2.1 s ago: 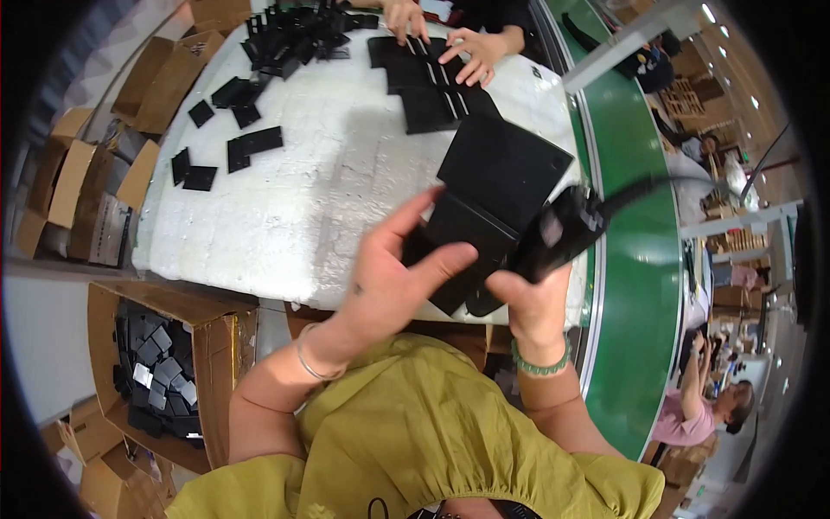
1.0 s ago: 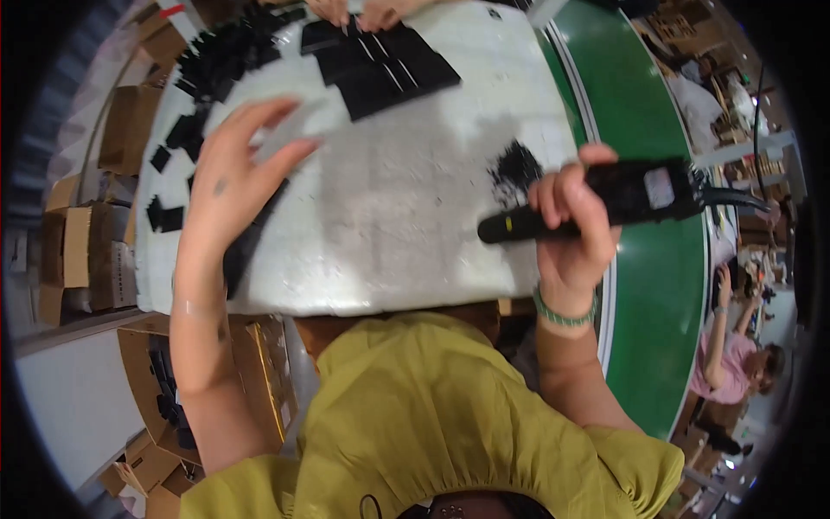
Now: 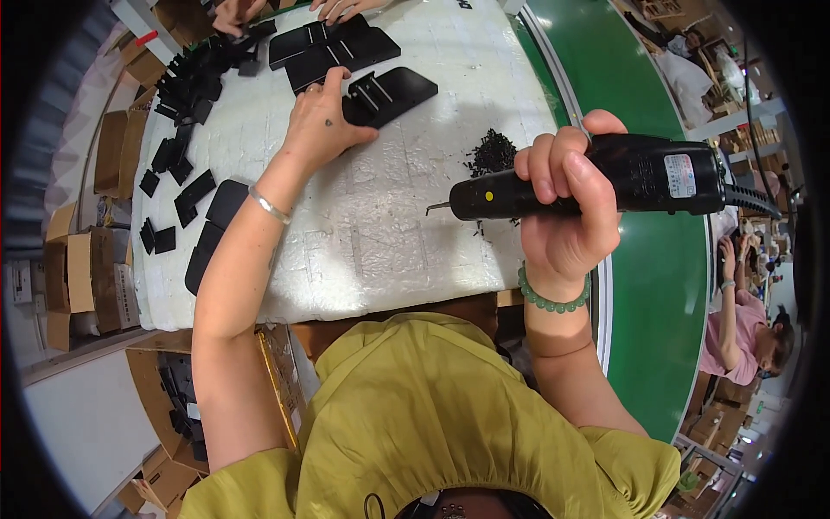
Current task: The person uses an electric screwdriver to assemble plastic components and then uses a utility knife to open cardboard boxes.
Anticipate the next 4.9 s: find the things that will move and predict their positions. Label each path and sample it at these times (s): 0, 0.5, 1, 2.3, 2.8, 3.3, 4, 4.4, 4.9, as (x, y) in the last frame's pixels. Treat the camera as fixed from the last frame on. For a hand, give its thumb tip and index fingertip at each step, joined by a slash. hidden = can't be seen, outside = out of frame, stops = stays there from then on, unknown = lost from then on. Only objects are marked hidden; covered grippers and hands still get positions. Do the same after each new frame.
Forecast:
black electric screwdriver: (597, 179) (595, 173) (647, 214) (635, 277) (598, 297) (594, 243) (582, 232) (589, 239) (585, 234)
black plastic base panel: (373, 99) (379, 133) (384, 231) stops
small black plastic cover plate: (200, 186) (200, 186) (200, 186) (200, 186) (200, 186) (245, 194) (346, 217) (378, 234) (378, 237)
left hand: (368, 127)/(347, 81) (366, 171)/(367, 104) (364, 280)/(371, 206) (421, 232)/(467, 189) (419, 257)/(475, 218) (220, 166)/(195, 160) (356, 212)/(356, 163) (375, 231)/(375, 217) (372, 234)/(373, 211)
right hand: (578, 160)/(584, 107) (580, 154)/(586, 106) (621, 198)/(638, 150) (658, 318)/(718, 230) (628, 337)/(682, 241) (625, 240)/(660, 143) (621, 236)/(647, 153) (621, 244)/(648, 173) (618, 238)/(641, 167)

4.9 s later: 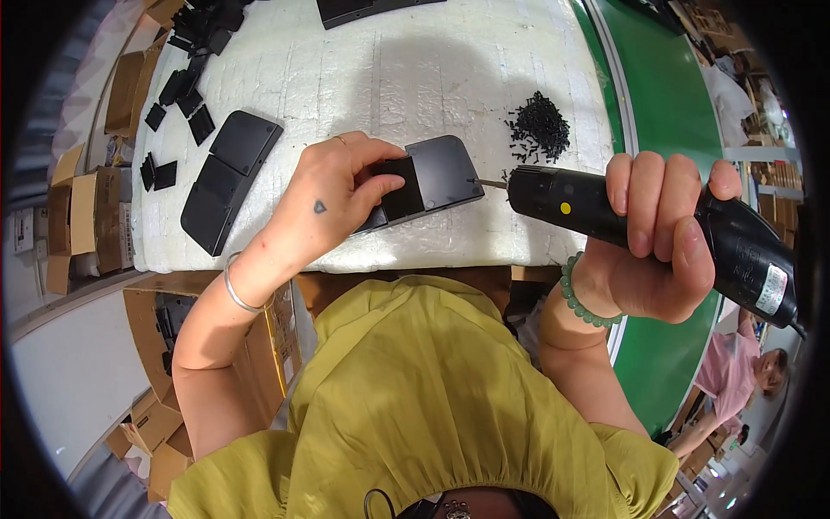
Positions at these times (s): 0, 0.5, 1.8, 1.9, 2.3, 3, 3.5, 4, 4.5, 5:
black electric screwdriver: (655, 227) (631, 214) (510, 170) (569, 163) (652, 187) (696, 263) (639, 269) (545, 274) (495, 266) (571, 187)
black plastic base panel: (410, 189) (409, 190) (414, 203) (416, 199) (428, 189) (388, 185) (388, 185) (420, 193) (413, 192) (345, 97)
small black plastic cover plate: (399, 187) (399, 188) (411, 178) (407, 181) (419, 186) hidden hidden (424, 189) (425, 185) hidden
left hand: (393, 182)/(397, 157) (399, 193)/(387, 142) (423, 199)/(418, 167) (419, 199)/(415, 164) (430, 195)/(426, 147) (516, 204)/(514, 193) (442, 166)/(444, 96) (433, 194)/(411, 159) (435, 191)/(411, 161) (381, 123)/(389, 89)
right hand: (688, 242)/(727, 171) (651, 217)/(688, 102) (392, 176)/(421, 122) (459, 157)/(489, 85) (604, 160)/(625, 130) (705, 271)/(740, 223) (624, 276)/(674, 210) (475, 270)/(533, 206) (418, 269)/(478, 220) (543, 185)/(573, 62)

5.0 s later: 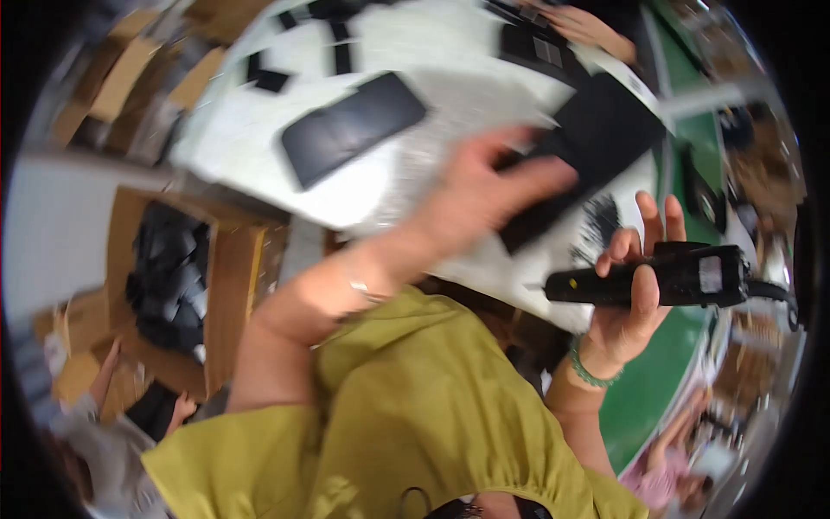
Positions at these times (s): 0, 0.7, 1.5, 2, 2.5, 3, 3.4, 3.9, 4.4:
black electric screwdriver: (648, 279) (586, 249) (605, 211) (627, 280) (614, 344) (674, 315) (675, 269) (697, 302) (701, 317)
black plastic base panel: (581, 158) (517, 186) hidden hidden hidden hidden hidden hidden hidden
black plastic base panel: (538, 52) (538, 52) (538, 52) (538, 52) (546, 60) (522, 209) (532, 231) stops
left hand: (567, 180)/(561, 152) (445, 229)/(447, 201) (130, 380)/(140, 371) (182, 147)/(193, 130) (527, 76)/(539, 36) (476, 218)/(528, 173) (510, 250)/(552, 192) (596, 236)/(602, 225) (598, 243)/(601, 227)
right hand: (647, 273)/(674, 210) (579, 253)/(589, 189) (607, 180)/(603, 141) (594, 266)/(621, 224) (571, 310)/(615, 288) (672, 298)/(692, 280) (668, 243)/(684, 235) (705, 290)/(722, 276) (710, 327)/(738, 304)

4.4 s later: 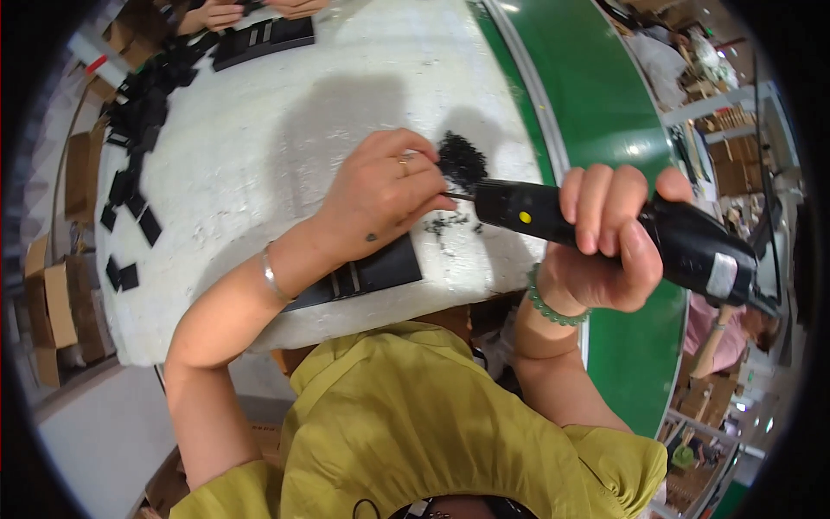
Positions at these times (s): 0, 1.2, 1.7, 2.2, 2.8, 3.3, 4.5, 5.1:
black electric screwdriver: (620, 231) (580, 261) (581, 274) (577, 269) (519, 298) (405, 288) (570, 187) (584, 188)
black plastic base panel: (353, 276) (353, 276) (353, 276) (353, 276) (361, 267) (359, 272) (326, 261) (318, 258)
small black plastic cover plate: (149, 227) (211, 235) (349, 267) (350, 270) (350, 267) (351, 262) (316, 263) hidden
left hand: (452, 208)/(440, 192) (210, 223)/(212, 201) (353, 256)/(355, 234) (351, 252)/(355, 231) (366, 275)/(350, 238) (370, 273)/(356, 238) (327, 272)/(316, 229) (400, 242)/(398, 212)
right hand: (645, 238)/(680, 168) (615, 261)/(634, 175) (619, 278)/(643, 212) (615, 272)/(635, 208) (545, 305)/(571, 207) (358, 277)/(342, 180) (530, 168)/(545, 118) (548, 169)/(565, 138)

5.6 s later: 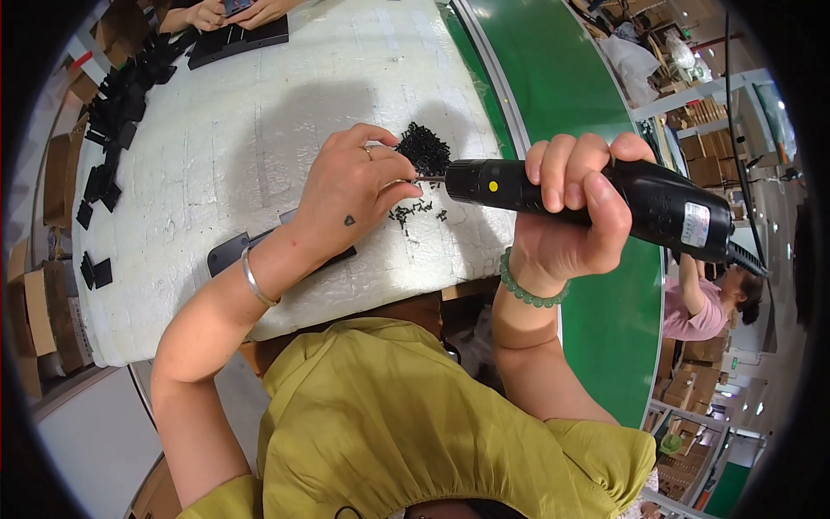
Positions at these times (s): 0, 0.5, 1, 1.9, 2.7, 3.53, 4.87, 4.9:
black electric screwdriver: (594, 195) (578, 259) (330, 293) (247, 333) (243, 325) (423, 161) (449, 214) (452, 219)
black plastic base panel: (272, 244) (272, 244) (271, 256) (270, 257) (272, 252) (265, 303) (95, 328) (95, 328)
left hand: (415, 191)/(408, 176) (404, 232)/(395, 208) (278, 256)/(259, 215) (288, 254)/(269, 229) (294, 248)/(275, 224) (157, 278)/(217, 278) (200, 89)/(204, 53) (207, 81)/(212, 43)
right hand: (601, 186)/(625, 136) (579, 285)/(639, 217) (299, 302)/(287, 205) (234, 341)/(231, 282) (225, 327)/(231, 271) (387, 217)/(387, 141) (385, 244)/(396, 180) (386, 247)/(398, 184)

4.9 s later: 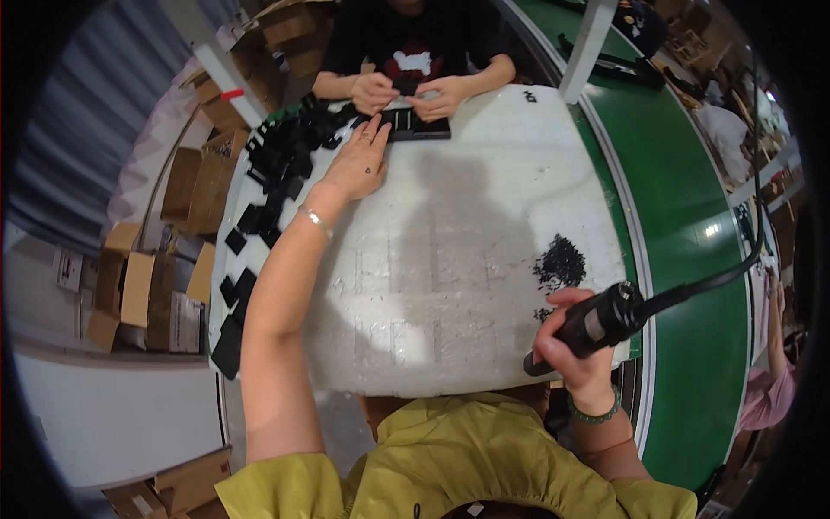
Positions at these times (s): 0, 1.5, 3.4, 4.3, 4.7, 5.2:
black electric screwdriver: (586, 328) (670, 294) hidden (677, 349) (668, 360) (668, 380)
black plastic base panel: (410, 126) (473, 333) (464, 338) stops
small black plastic cover plate: hidden hidden hidden (250, 273) (287, 215) (382, 255)
left hand: (378, 161)/(383, 127) (452, 357)/(478, 287) (478, 295)/(482, 294) (256, 273)/(243, 256) (297, 225)/(296, 204) (388, 252)/(385, 237)
right hand: (536, 343)/(551, 296) (655, 275)/(668, 251) unknown

